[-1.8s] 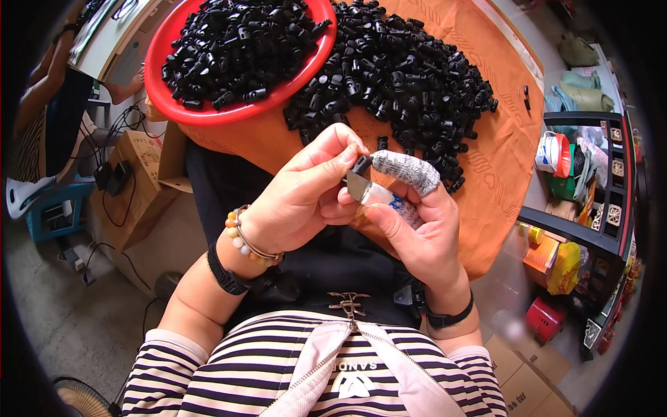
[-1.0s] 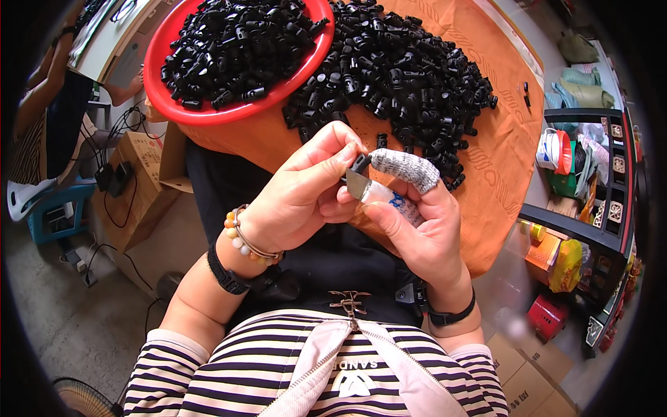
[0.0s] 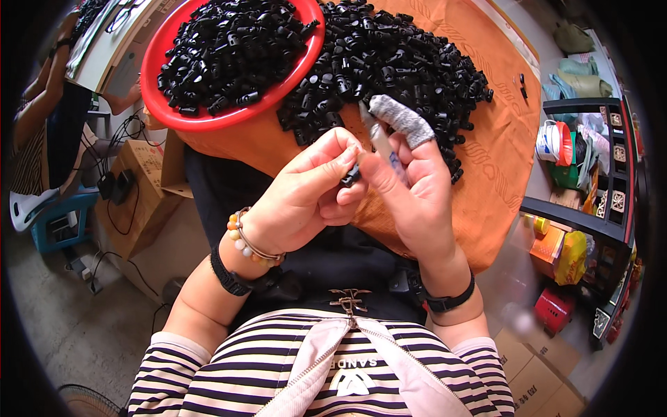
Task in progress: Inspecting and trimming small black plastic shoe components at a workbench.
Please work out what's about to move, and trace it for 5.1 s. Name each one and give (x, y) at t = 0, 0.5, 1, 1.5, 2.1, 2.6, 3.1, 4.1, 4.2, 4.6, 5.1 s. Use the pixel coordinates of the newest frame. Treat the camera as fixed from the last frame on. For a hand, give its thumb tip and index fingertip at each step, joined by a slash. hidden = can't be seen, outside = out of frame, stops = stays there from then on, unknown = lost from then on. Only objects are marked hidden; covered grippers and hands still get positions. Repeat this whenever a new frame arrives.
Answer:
small knife with tape-wrapped handle: (380, 142) (417, 146) (386, 144) (396, 157) (379, 183) stops
small black plastic component: (350, 175) (263, 98) hidden hidden hidden hidden hidden hidden hidden hidden hidden
small black plastic component: (373, 138) (373, 138) (371, 151) (368, 164) (357, 150) (357, 150) (351, 165) (353, 157) stops
left hand: (347, 148)/(357, 158) (238, 91)/(257, 87) (261, 104)/(284, 90) (348, 145)/(363, 154) (341, 149)/(358, 135) (339, 150)/(360, 139) (339, 157)/(357, 150) (337, 156)/(351, 145) stops
right hand: (370, 156)/(380, 108) (408, 154)/(407, 124) (377, 155)/(393, 114) (379, 174)/(396, 113) (378, 190)/(383, 147) (375, 189)/(380, 147) (376, 193)/(380, 152) (376, 196)/(377, 154) stops

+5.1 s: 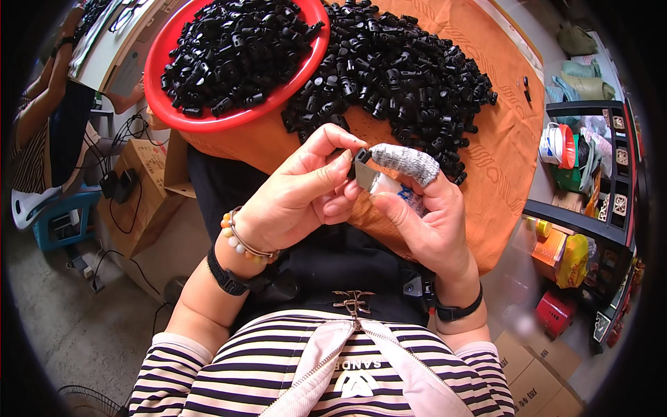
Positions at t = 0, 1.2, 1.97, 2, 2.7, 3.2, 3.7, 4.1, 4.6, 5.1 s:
small knife with tape-wrapped handle: (385, 187) (381, 190) (392, 140) (388, 142) (443, 175) (426, 159) (403, 173) (413, 173) (411, 176) (396, 182)
small black plastic component: (361, 158) (359, 159) (361, 171) (359, 172) hidden hidden hidden hidden hidden hidden
small black plastic component: hidden hidden hidden hidden (408, 156) (407, 156) (393, 166) (378, 177) (376, 170) (361, 163)
left hand: (342, 157)/(358, 145) (340, 158)/(354, 147) (345, 162)/(362, 154) (345, 162)/(363, 154) (173, 72)/(184, 56) (325, 134)/(335, 130) (383, 165)/(385, 159) (373, 166)/(361, 161) (370, 171)/(373, 160) (346, 149)/(362, 148)
right hand: (380, 199)/(381, 159) (377, 200)/(382, 154) (375, 155)/(392, 106) (376, 155)/(394, 106) (428, 181)/(450, 144) (411, 166)/(436, 135) (393, 186)/(415, 135) (388, 191)/(416, 136) (389, 189)/(422, 129) (392, 193)/(403, 138)

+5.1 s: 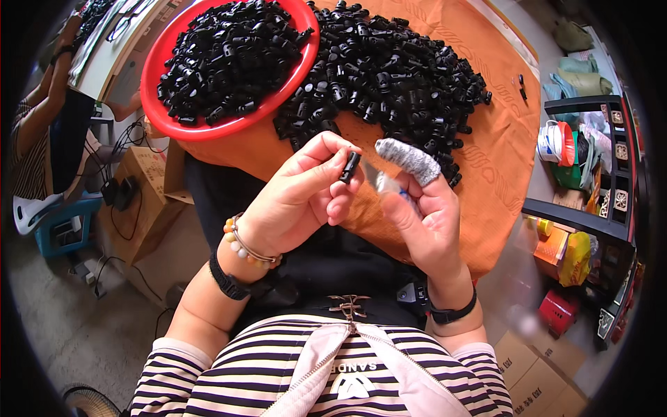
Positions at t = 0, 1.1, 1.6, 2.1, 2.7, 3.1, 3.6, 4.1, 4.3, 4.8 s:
small knife with tape-wrapped handle: (385, 185) (372, 197) (375, 196) (373, 199) (373, 198) (385, 180) (371, 146) (434, 155) (466, 151) (431, 179)
small black plastic component: (350, 167) (351, 171) (352, 170) (352, 171) (351, 170) (350, 174) (346, 178) (223, 59) hidden hidden
left hand: (334, 153)/(351, 152) (337, 163)/(346, 159) (337, 165)/(344, 159) (336, 164)/(344, 158) (336, 162)/(343, 156) (339, 163)/(348, 156) (340, 160)/(349, 159) (203, 75)/(214, 58) (179, 84)/(191, 55) (357, 170)/(364, 162)
right hand: (381, 196)/(392, 141) (370, 209)/(369, 166) (369, 209)/(372, 167) (371, 211)/(373, 167) (371, 208)/(370, 165) (383, 196)/(379, 154) (361, 159)/(376, 112) (420, 167)/(429, 132) (455, 158)/(458, 133) (419, 187)/(439, 154)

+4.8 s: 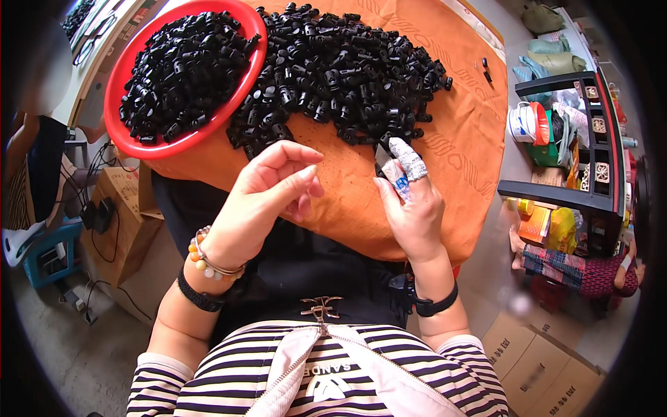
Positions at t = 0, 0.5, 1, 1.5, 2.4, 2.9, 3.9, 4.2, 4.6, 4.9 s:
small knife with tape-wrapped handle: (393, 172) (378, 166) (362, 167) (359, 171) (324, 201) (322, 204) (323, 202) (322, 202) (318, 198) (322, 189)
small black plastic component: hidden hidden (340, 173) (304, 168) (300, 176) (297, 180) (297, 176) (296, 177) (290, 175) (286, 182)
left hand: (310, 171)/(318, 162) (327, 181)/(334, 175) (331, 182)/(339, 167) (295, 159)/(319, 143) (289, 160)/(301, 157) (286, 166)/(298, 162) (287, 164)/(298, 163) (285, 166)/(294, 157) (280, 164)/(287, 162) (278, 166)/(289, 166)
right hand: (382, 181)/(398, 145) (379, 175)/(389, 133) (343, 188)/(367, 125) (339, 190)/(357, 131) (321, 213)/(320, 167) (324, 213)/(316, 174) (322, 214)/(319, 168) (323, 211)/(317, 171) (319, 207)/(311, 170) (321, 202)/(313, 169)

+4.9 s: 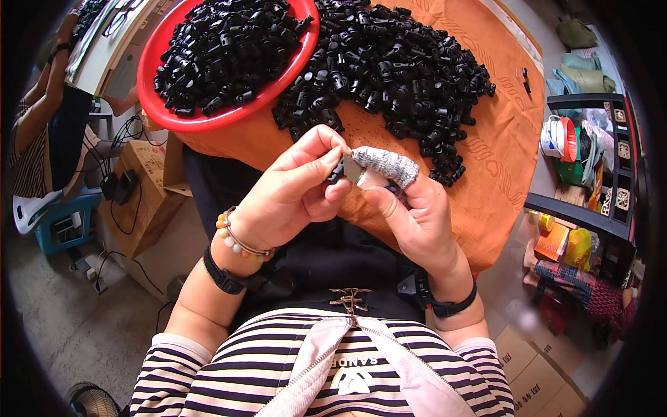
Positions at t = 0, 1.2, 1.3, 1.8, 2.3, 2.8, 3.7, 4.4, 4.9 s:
small knife with tape-wrapped handle: (371, 180) (442, 162) (454, 168) (443, 182) (412, 186) (397, 172) (376, 184) (373, 185) (378, 187)
small black plastic component: (337, 170) (232, 92) (199, 79) hidden hidden hidden hidden hidden hidden
small black plastic component: hidden hidden hidden (432, 178) (384, 193) (360, 158) (359, 153) (353, 156) (351, 161)
left hand: (330, 153)/(341, 154) (210, 92)/(226, 86) (176, 90)/(192, 75) (280, 115)/(298, 103) (381, 171)/(386, 185) (348, 153)/(367, 143) (343, 158)/(355, 140) (336, 161)/(347, 146) (335, 156)/(351, 149)
right hand: (369, 194)/(365, 159) (424, 172)/(445, 134) (439, 170)/(460, 138) (423, 187)/(456, 157) (394, 199)/(415, 142) (393, 191)/(401, 134) (376, 193)/(375, 153) stops

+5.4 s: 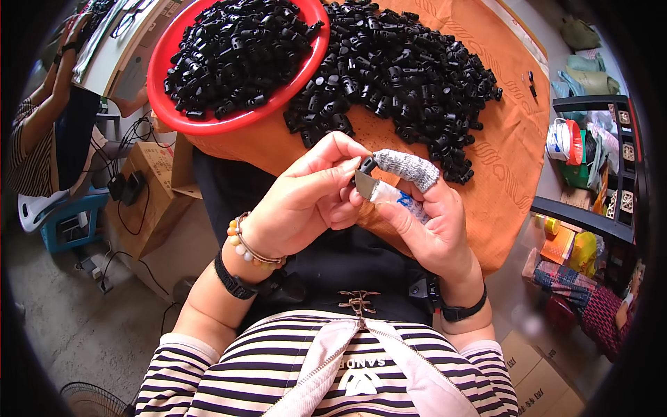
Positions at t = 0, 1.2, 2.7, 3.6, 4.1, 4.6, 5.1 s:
small knife with tape-wrapped handle: (385, 194) (384, 194) (491, 155) (489, 182) (428, 170) (399, 193) (396, 192)
small black plastic component: (366, 167) (365, 165) (202, 82) hidden hidden hidden hidden
small black plastic component: hidden hidden hidden (470, 185) (389, 183) (377, 163) (378, 161)
left hand: (347, 164)/(364, 159) (348, 165)/(361, 154) (192, 98)/(206, 78) (371, 172)/(382, 166) (383, 169)/(405, 165) (364, 158)/(383, 143) (363, 161)/(380, 144)
right hand: (385, 204)/(385, 161) (386, 203)/(387, 158) (474, 156)/(490, 131) (463, 186)/(491, 148) (404, 201)/(441, 121) (397, 206)/(404, 154) (395, 206)/(397, 157)

